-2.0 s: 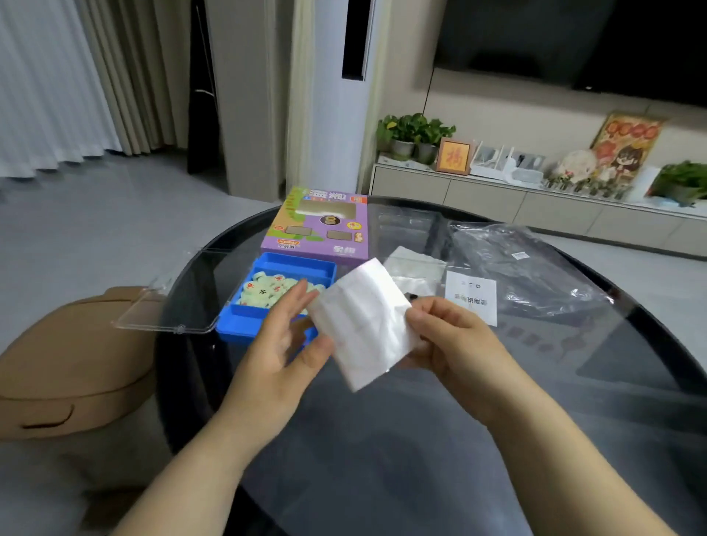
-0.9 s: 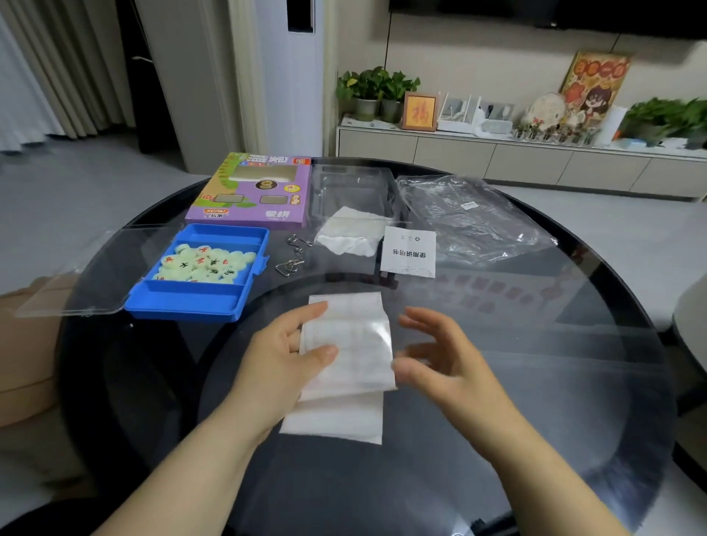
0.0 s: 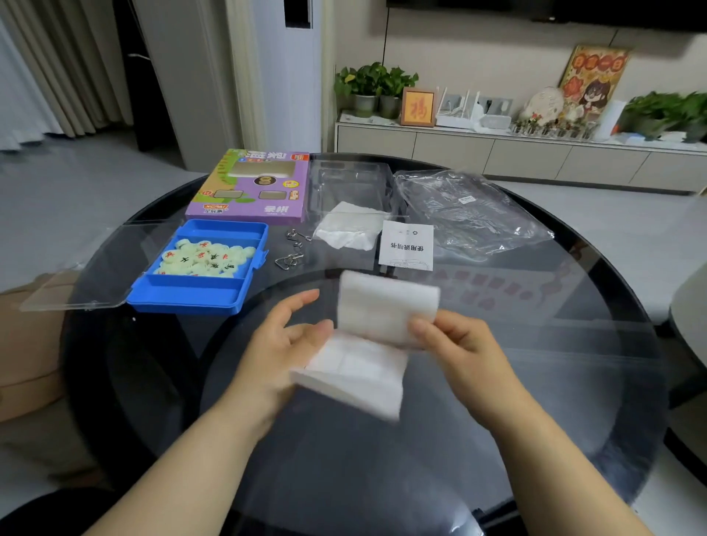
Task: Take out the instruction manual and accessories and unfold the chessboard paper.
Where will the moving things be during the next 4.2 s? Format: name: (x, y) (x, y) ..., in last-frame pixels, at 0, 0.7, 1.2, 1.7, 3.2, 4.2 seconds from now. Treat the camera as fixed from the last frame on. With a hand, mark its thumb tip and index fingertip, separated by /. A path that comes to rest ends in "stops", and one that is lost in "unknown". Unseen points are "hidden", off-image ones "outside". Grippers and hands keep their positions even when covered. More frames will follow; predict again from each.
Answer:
white chessboard sheet with red grid: (370, 343) (371, 375) (398, 359) (393, 318) (390, 384) (392, 395)
left hand: (335, 322)/(327, 293) (364, 312)/(378, 301) (443, 292)/(428, 253) (382, 268)/(404, 274) (338, 334)/(343, 343) (370, 276)/(375, 317)
right hand: (396, 317)/(389, 333) (446, 287)/(448, 296) (420, 300)/(433, 313) (397, 315)/(408, 259) (440, 312)/(439, 307) (370, 317)/(364, 323)

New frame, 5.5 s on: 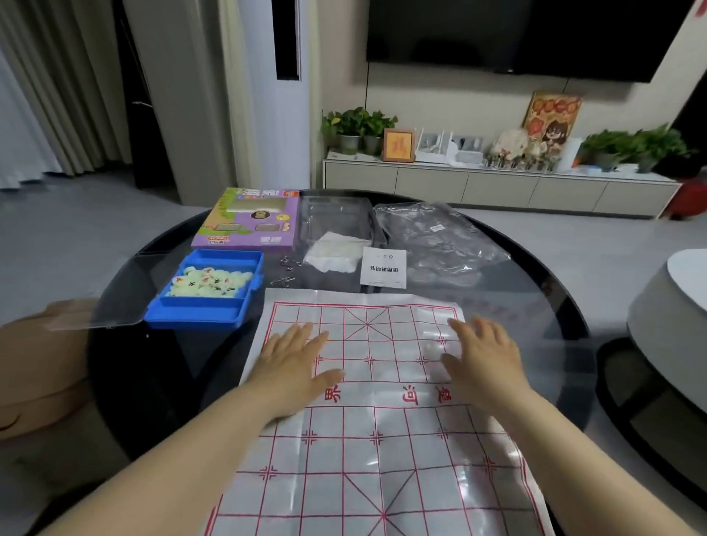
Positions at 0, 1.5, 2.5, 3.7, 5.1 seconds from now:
white chessboard sheet with red grid: (373, 407) (372, 380) (347, 308) stops
left hand: (341, 362)/(327, 318) (308, 400)/(300, 349) (346, 323)/(337, 289) (344, 314)/(326, 279) (205, 315)/(198, 305)
right hand: (441, 343)/(447, 303) (389, 373)/(394, 339) (398, 297)/(407, 277) (397, 303)/(405, 283) (282, 312)/(286, 286)

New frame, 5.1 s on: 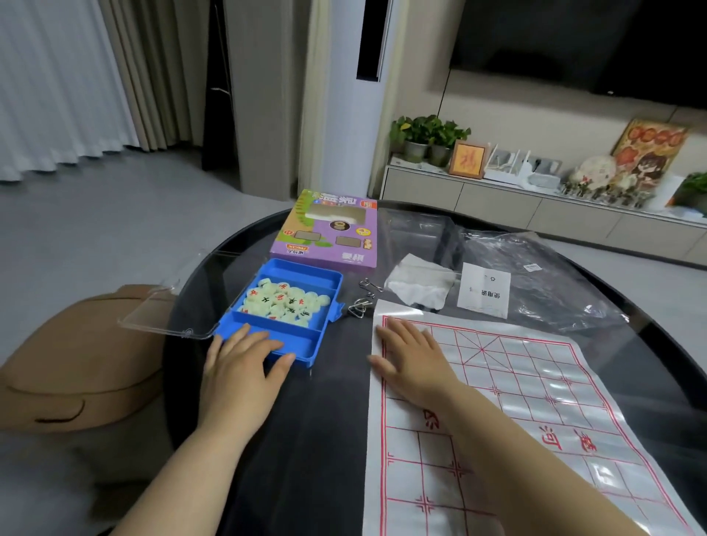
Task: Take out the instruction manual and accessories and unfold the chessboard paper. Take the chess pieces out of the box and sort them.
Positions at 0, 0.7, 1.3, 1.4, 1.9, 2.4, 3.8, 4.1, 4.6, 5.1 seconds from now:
clear hinged box lid: (190, 294) (193, 295) (179, 297) (179, 296) (179, 296) (178, 302) (164, 307) stops
round chess piece with red character: hidden hidden hidden hidden hidden (290, 280) (324, 363) stops
left hand: (288, 343)/(279, 327) (179, 320)/(117, 311) (157, 330)/(143, 302) (157, 330)/(142, 302) (158, 330)/(146, 305) (167, 324)/(133, 316) (301, 370)/(290, 325) (287, 368)/(292, 330) (264, 363)/(268, 361) (263, 368)/(265, 362)
right hand: (368, 350)/(371, 317) (279, 306)/(267, 274) (271, 308)/(259, 294) (270, 308)/(257, 292) (265, 306)/(262, 293) (280, 273)/(277, 266) (423, 351)/(432, 320) (407, 326)/(418, 299) (280, 324)/(274, 308) (281, 326)/(275, 311)

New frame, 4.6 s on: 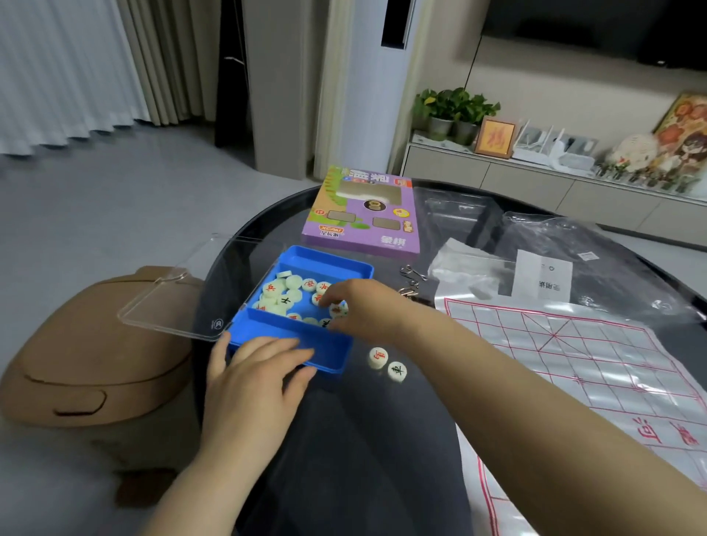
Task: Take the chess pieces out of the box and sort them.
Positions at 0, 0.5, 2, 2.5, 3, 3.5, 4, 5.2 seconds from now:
clear hinged box lid: (197, 287) (197, 287) (197, 287) (197, 287) (197, 287) (197, 287) (197, 287) (187, 298)
round chess piece with black character: hidden (328, 310) (380, 337) stops
round chess piece with red character: hidden hidden hidden hidden hidden (303, 302) (403, 327) hidden
left hand: (310, 364)/(310, 359) (306, 369)/(307, 360) (312, 365)/(310, 362) (304, 362)/(310, 364) (309, 365)/(310, 367) (288, 368)/(285, 365) (301, 377)/(296, 358) (126, 334)/(86, 318)
right hand: (322, 317)/(312, 299) (322, 319)/(312, 301) (376, 314)/(364, 303) (301, 310)/(290, 279) (302, 309)/(291, 293) (299, 309)/(288, 292) (392, 339)/(385, 326) (258, 302)/(254, 289)

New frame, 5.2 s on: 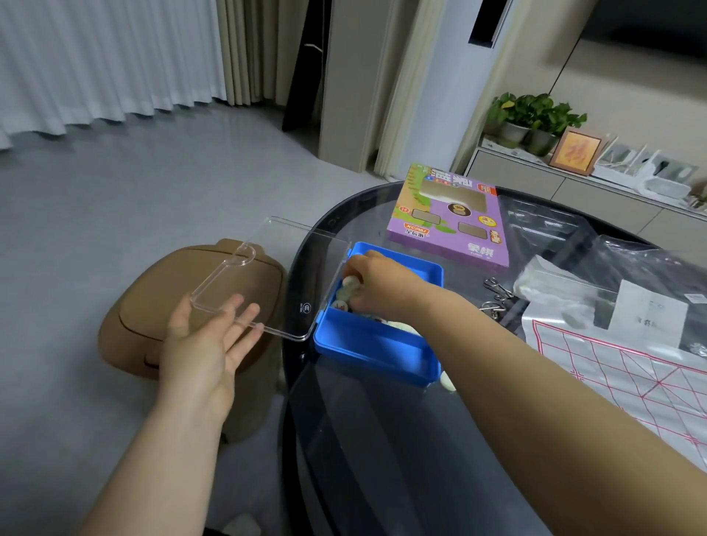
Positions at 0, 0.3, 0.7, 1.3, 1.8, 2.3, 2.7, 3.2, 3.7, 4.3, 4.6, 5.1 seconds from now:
clear hinged box lid: (272, 277) (270, 274) (274, 274) (278, 268) (273, 263) (272, 267) (271, 265) (271, 265) (274, 263) stops
round chess piece with black character: hidden (363, 291) (381, 280) (492, 381) stops
round chess piece with red character: hidden hidden hidden hidden (360, 290) (386, 280) (504, 360) stops
left hand: (230, 304)/(193, 283) (233, 300)/(218, 278) (248, 306)/(237, 295) (248, 294)/(242, 281) (242, 287)/(237, 273) (271, 298)/(247, 266) (273, 302)/(250, 269) (273, 302)/(250, 267) (281, 300)/(255, 261) stops
right hand: (346, 293)/(340, 279) (356, 290)/(343, 285) (377, 275)/(363, 275) (473, 346)/(471, 341) (349, 296)/(341, 284) (382, 281)/(382, 276) (483, 363)/(497, 350) (489, 339)/(484, 327) (362, 287)/(347, 259) (365, 296)/(342, 276) (369, 302)/(348, 284) (370, 312)/(356, 294)

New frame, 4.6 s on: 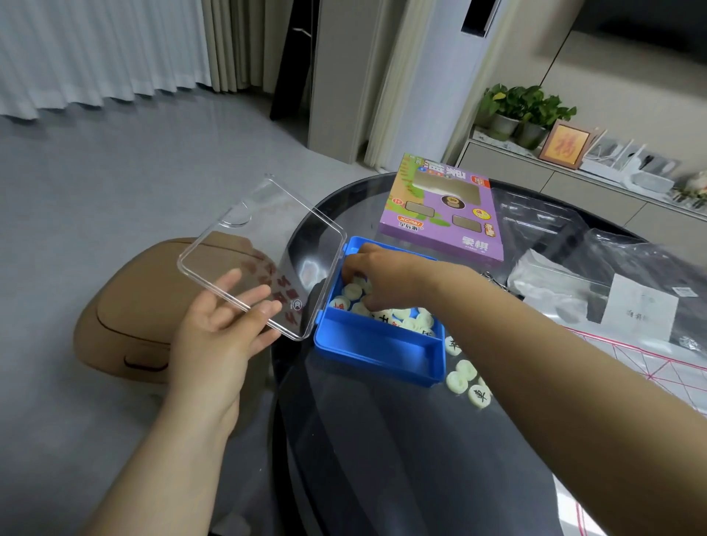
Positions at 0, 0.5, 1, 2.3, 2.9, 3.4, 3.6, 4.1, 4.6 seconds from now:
round pale chess piece: hidden hidden hidden (402, 288) (472, 417) stops
round chess piece with black character: hidden hidden (374, 291) (402, 288) (508, 427) stops
round pale chess piece: hidden hidden hidden hidden hidden hidden hidden (347, 296) (423, 326)
right hand: (363, 298)/(340, 279) (364, 309)/(349, 289) (364, 303)/(354, 293) (390, 287)/(387, 278) (475, 385)/(458, 354) (362, 312)/(337, 282) (353, 291)/(336, 278) (340, 292)/(343, 294) (409, 326)/(414, 323)

